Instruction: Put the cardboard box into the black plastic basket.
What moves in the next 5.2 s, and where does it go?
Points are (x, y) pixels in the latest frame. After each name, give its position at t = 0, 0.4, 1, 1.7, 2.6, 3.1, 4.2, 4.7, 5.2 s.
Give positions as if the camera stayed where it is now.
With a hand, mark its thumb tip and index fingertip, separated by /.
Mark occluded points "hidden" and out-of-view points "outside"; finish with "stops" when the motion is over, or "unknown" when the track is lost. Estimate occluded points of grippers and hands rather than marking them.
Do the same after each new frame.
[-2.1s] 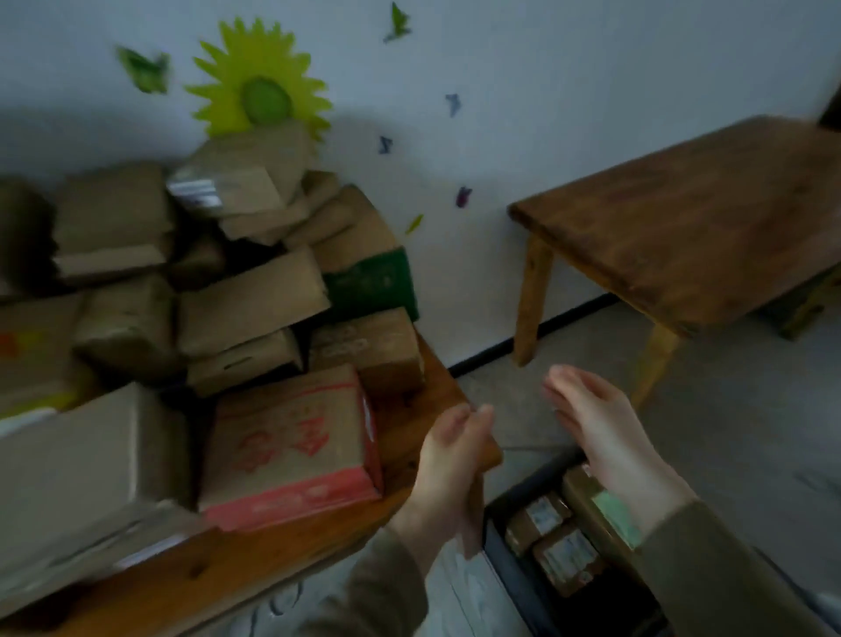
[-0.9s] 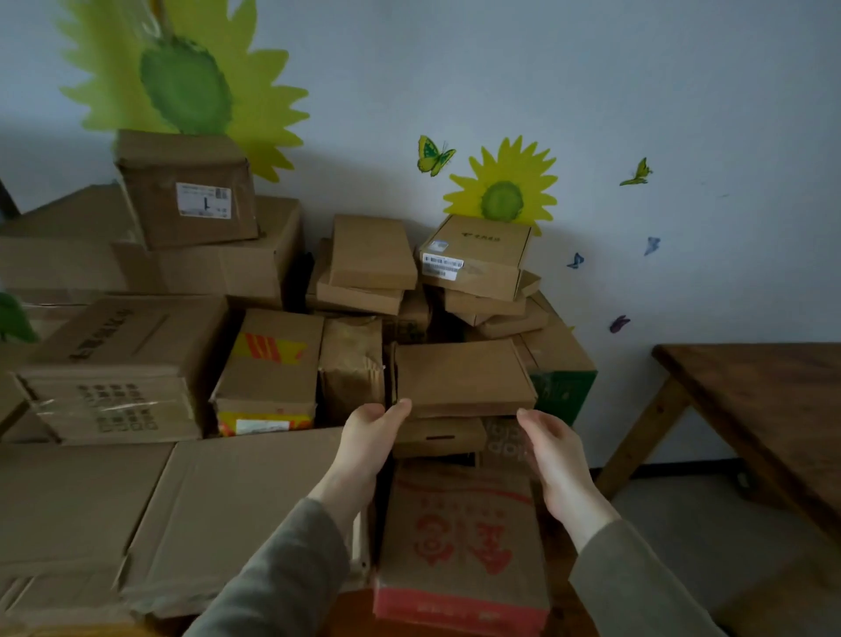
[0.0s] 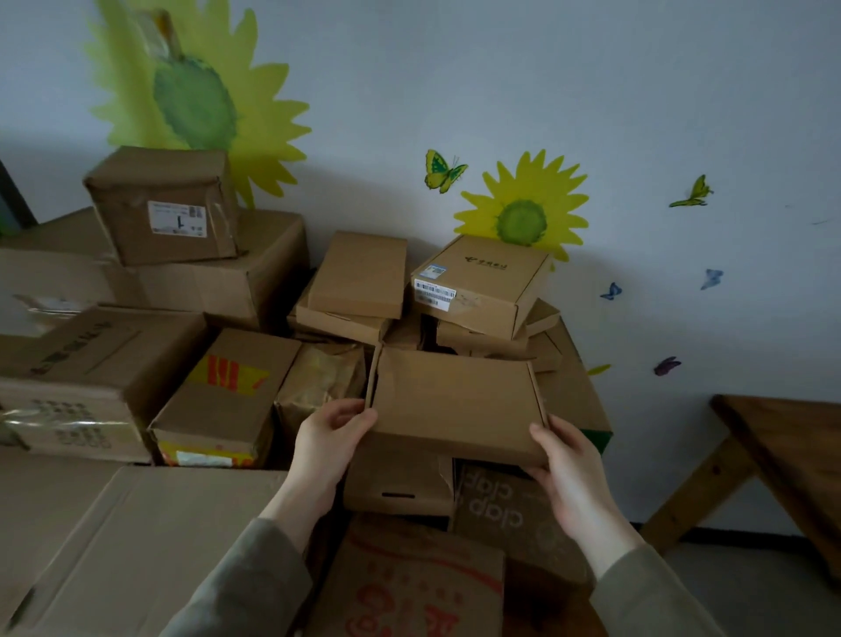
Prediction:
flat rectangular cardboard box: (456, 405) (434, 361) (439, 350) (442, 349) outside hidden outside outside outside
left hand: (372, 410)/(364, 399) (366, 381)/(354, 359) (385, 424)/(408, 358) (362, 369)/(349, 332) outside unknown
right hand: (530, 424)/(537, 411) (506, 395)/(514, 374) (473, 327)/(461, 326) (474, 338)/(466, 311) outside unknown

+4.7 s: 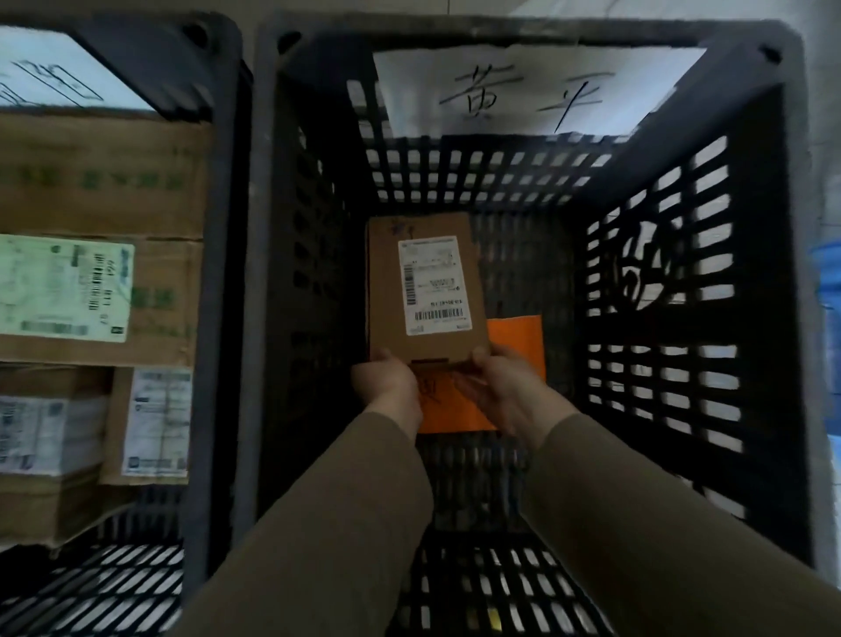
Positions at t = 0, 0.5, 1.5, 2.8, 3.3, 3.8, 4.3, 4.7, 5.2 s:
flat rectangular cardboard box: (426, 289) (409, 293) stops
right hand: (473, 353)/(462, 343) (457, 370)/(453, 356) unknown

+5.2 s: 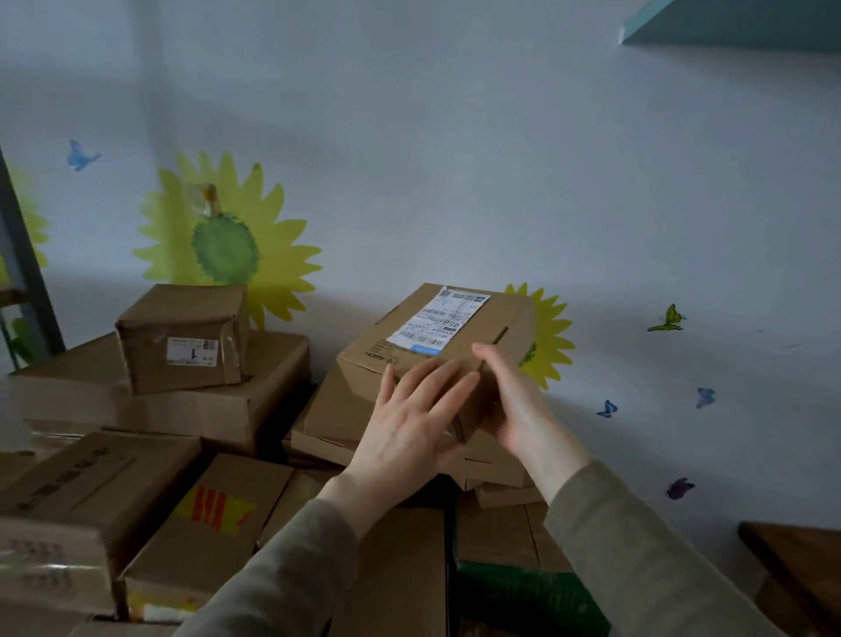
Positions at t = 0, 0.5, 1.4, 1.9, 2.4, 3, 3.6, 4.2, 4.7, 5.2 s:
square cardboard box with printed logo: (438, 348) (427, 374) (396, 343) (427, 365) (395, 432) (461, 544) hidden hidden hidden hidden
left hand: (465, 448)/(469, 371) (356, 357)/(376, 376) (384, 370)/(379, 375) (305, 403)/(309, 391) (319, 401)/(309, 408) (370, 525)/(363, 524) outside unknown
right hand: (464, 346)/(460, 361) (487, 377)/(466, 380) (492, 376)/(475, 390) (482, 394)/(475, 395) (490, 406)/(483, 414) (552, 546)/(545, 536) unknown

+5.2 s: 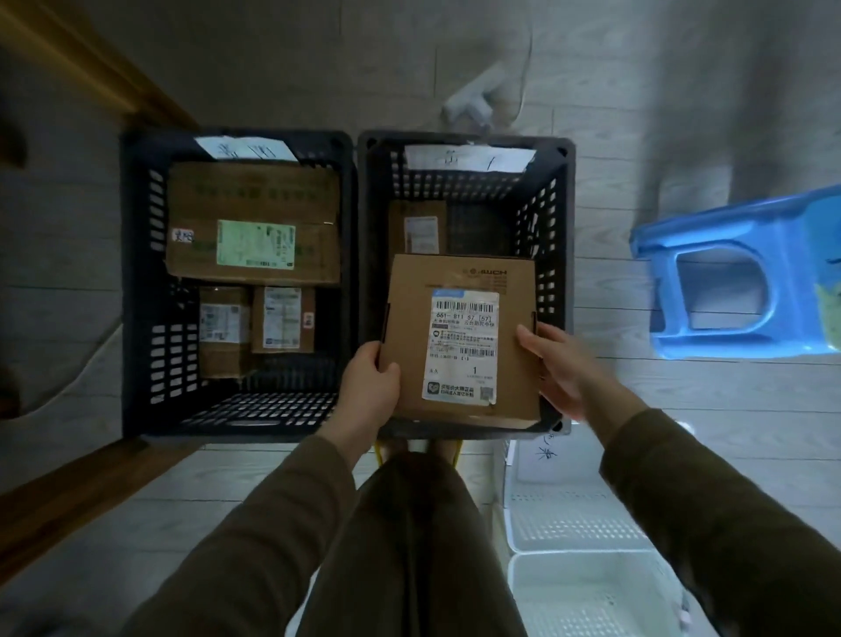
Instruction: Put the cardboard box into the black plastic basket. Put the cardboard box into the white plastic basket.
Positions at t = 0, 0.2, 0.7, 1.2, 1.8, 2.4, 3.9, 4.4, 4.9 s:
square cardboard box with printed logo: (461, 340) (449, 336) (430, 350) (423, 345) (425, 346) (425, 346) hidden hidden hidden
left hand: (390, 356)/(383, 336) (400, 358)/(399, 342) (406, 352)/(392, 349) (406, 351)/(380, 349) (419, 329)/(411, 332) (363, 341)/(342, 343) unknown
right hand: (513, 329)/(509, 325) (489, 333)/(482, 329) (460, 345)/(455, 341) (450, 348)/(447, 341) (459, 328)/(459, 330) (424, 325)/(432, 322) unknown

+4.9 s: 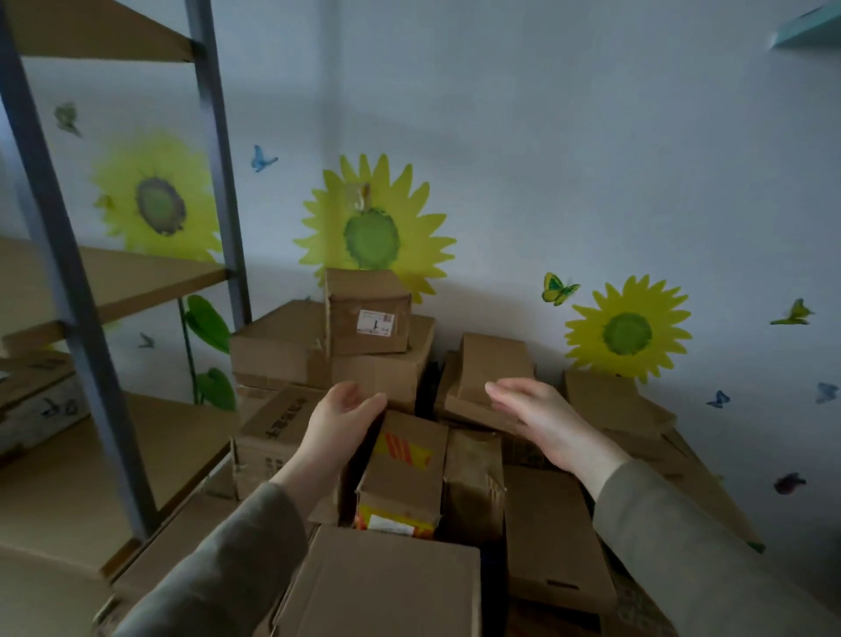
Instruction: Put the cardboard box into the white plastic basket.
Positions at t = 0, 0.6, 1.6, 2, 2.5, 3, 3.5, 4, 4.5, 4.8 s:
taped cardboard box with red-edged sticker: (367, 311) (363, 309) (352, 280) (358, 289) (344, 275) (360, 300) (368, 315) (440, 361) (604, 560) outside
left hand: (384, 390)/(355, 376) (322, 292)/(325, 317) (318, 292)/(325, 302) (320, 272)/(342, 294) (310, 296)/(317, 295) (304, 296)/(321, 304) (322, 311)/(347, 319) (399, 363)/(408, 356) (546, 529)/(560, 517) outside
right hand: (483, 381)/(487, 379) (405, 293)/(426, 312) (384, 262)/(399, 288) (377, 291)/(380, 292) (371, 289)/(382, 303) (380, 328)/(383, 319) (391, 343)/(403, 328) (471, 384)/(481, 373) outside unknown

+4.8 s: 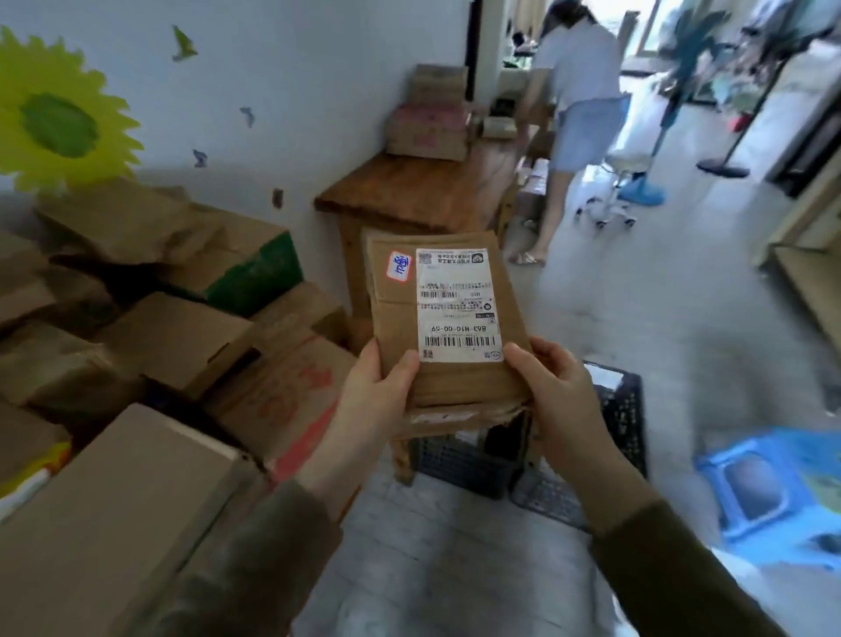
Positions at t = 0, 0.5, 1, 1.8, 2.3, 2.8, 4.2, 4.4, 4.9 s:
taped cardboard box with red-edged sticker: (444, 328) (783, 469) outside outside outside outside outside outside outside
left hand: (416, 344)/(402, 326) (774, 474)/(762, 451) outside outside outside outside outside outside outside
right hand: (502, 342)/(511, 335) outside outside outside outside outside outside outside outside

